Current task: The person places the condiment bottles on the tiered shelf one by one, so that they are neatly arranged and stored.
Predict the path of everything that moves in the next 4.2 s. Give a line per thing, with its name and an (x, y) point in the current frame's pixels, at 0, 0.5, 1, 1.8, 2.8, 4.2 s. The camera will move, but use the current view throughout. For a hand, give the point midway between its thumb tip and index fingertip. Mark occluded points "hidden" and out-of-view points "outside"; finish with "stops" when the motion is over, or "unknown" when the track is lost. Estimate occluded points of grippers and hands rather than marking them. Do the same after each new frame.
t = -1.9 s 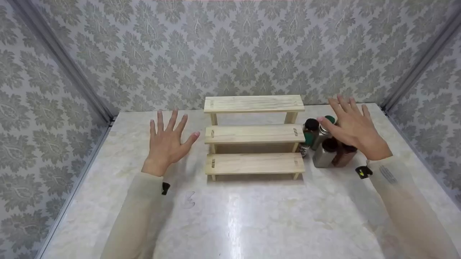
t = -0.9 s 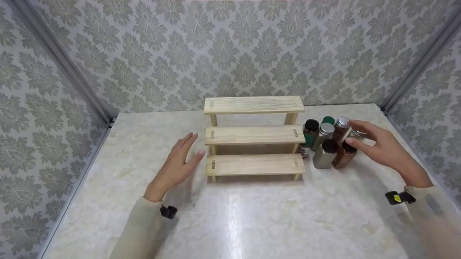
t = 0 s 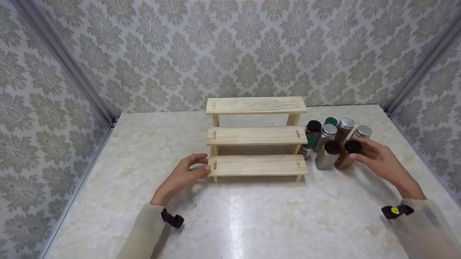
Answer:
black-capped jar of red spice: (348, 155) (347, 155) (357, 138) (330, 110) (263, 91) (227, 91)
right hand: (347, 145) (347, 144) (356, 128) (328, 96) (257, 78) (220, 78)

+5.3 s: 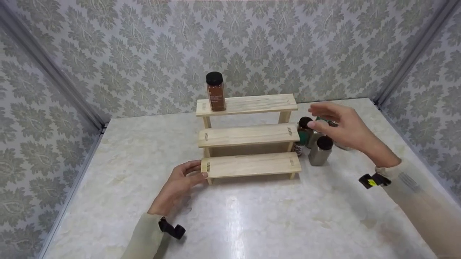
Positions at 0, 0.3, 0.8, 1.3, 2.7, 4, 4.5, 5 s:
black-capped jar of gray-green spice: (321, 151) (321, 151) (321, 151) (317, 152) (323, 129) (255, 84) (241, 88) (237, 90)
right hand: (305, 115) (317, 130) (317, 141) (317, 142) (325, 116) (248, 70) (232, 73) (227, 77)

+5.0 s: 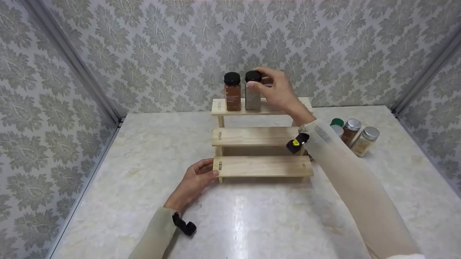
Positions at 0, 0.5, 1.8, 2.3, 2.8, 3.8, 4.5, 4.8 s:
silver-capped jar of pale yellow spice: (364, 142) (364, 142) (364, 142) (364, 142) (366, 142) (377, 131) (359, 101) (341, 94)
right hand: (244, 78) (251, 72) (357, 105) (366, 121) (362, 132) (373, 120) (354, 90) (336, 81)

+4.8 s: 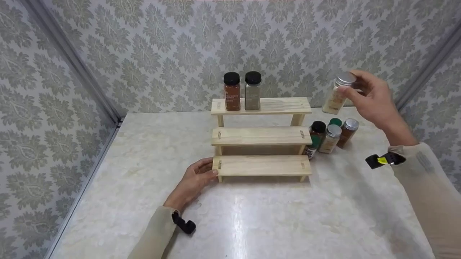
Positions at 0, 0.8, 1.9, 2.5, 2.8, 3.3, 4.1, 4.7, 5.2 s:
silver-capped jar of pale yellow spice: (339, 94) (298, 84) (278, 90) stops
right hand: (334, 81) (294, 69) (273, 77) (282, 72) (309, 72) (338, 91) (349, 118) (344, 122) (350, 117)

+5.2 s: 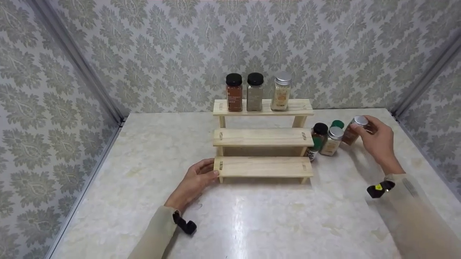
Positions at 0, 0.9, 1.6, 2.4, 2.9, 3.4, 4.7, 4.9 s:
silver-capped jar of brown spice: (354, 131) (357, 96) (322, 87) (300, 92) stops
right hand: (353, 119) (356, 81) (318, 72) (295, 77) (295, 77) (312, 80) (332, 130) (332, 132)

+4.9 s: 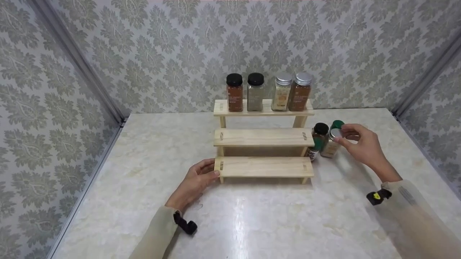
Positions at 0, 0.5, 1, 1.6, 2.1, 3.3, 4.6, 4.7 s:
silver-capped jar of beige spice: (331, 143) (332, 144) (332, 143) (343, 130) (318, 120) (243, 115) (233, 124) (233, 124)
right hand: (333, 131) (331, 133) (330, 133) (341, 118) (316, 107) (236, 103) (238, 105) (247, 102)

